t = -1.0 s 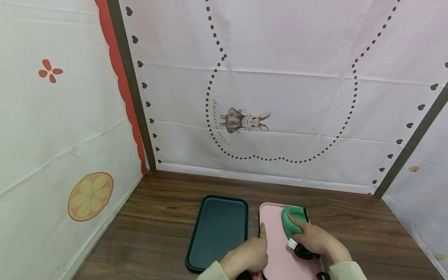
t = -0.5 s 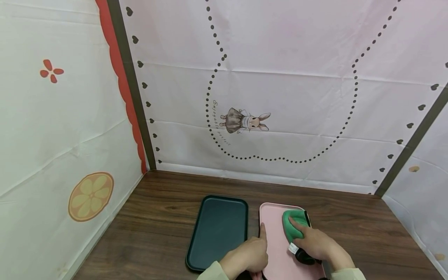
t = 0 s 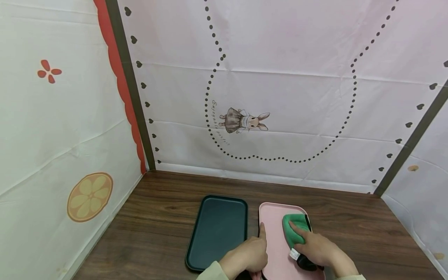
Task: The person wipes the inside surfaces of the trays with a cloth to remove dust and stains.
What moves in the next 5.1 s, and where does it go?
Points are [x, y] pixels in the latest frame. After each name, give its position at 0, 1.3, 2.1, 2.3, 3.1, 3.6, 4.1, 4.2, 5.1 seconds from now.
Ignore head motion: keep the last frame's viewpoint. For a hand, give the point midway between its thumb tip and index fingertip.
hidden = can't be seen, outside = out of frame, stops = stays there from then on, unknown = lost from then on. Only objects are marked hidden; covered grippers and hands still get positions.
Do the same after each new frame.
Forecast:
green cleaning cloth: [297, 231] [299, 240] [299, 243] [298, 243] [292, 242] [288, 242] [284, 241] [283, 241] [276, 240]
right hand: [280, 233] [283, 244] [281, 246] [281, 246] [274, 245] [270, 245] [266, 244] [265, 244] [255, 242]

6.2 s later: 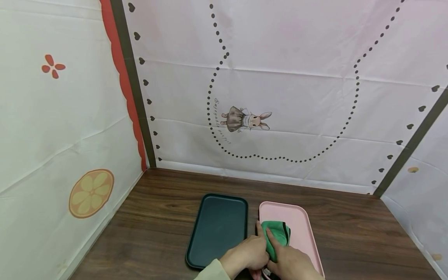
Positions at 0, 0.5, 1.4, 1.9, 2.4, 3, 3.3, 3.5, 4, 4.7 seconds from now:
green cleaning cloth: [276, 239] [276, 239] [283, 241] [289, 242] [297, 243] [301, 243] [302, 243] [302, 243] [303, 240] [302, 237]
right hand: [257, 243] [258, 244] [265, 246] [273, 247] [281, 248] [286, 249] [287, 249] [288, 249] [288, 247] [288, 243]

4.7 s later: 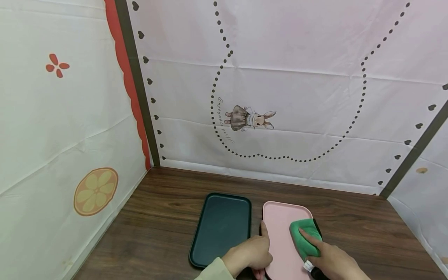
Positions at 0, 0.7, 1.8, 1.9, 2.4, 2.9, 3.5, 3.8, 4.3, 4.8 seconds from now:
green cleaning cloth: [306, 237] [305, 230] [303, 221] [303, 221] [302, 219] [301, 217] [299, 216] [295, 216] [289, 215] [285, 214]
right hand: [292, 243] [289, 235] [287, 225] [287, 225] [287, 222] [286, 220] [283, 219] [280, 217] [274, 217] [269, 216]

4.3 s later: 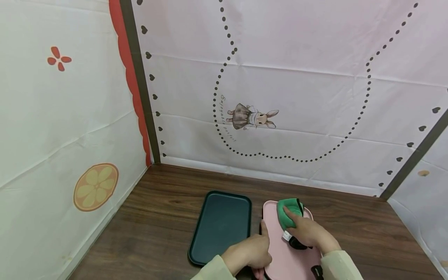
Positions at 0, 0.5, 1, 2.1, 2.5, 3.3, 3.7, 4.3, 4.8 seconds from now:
green cleaning cloth: [290, 215] [285, 214] [280, 213] [276, 213] [275, 215] [275, 217] [277, 217] [286, 213] [300, 213]
right hand: [274, 216] [269, 215] [264, 215] [258, 215] [255, 216] [259, 220] [263, 219] [272, 215] [286, 212]

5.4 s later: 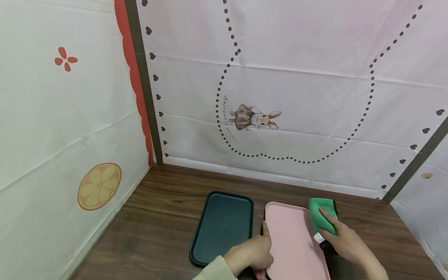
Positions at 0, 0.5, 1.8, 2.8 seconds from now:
green cleaning cloth: [323, 217] [334, 222] [336, 228] [336, 229]
right hand: [308, 215] [319, 220] [331, 228] unknown

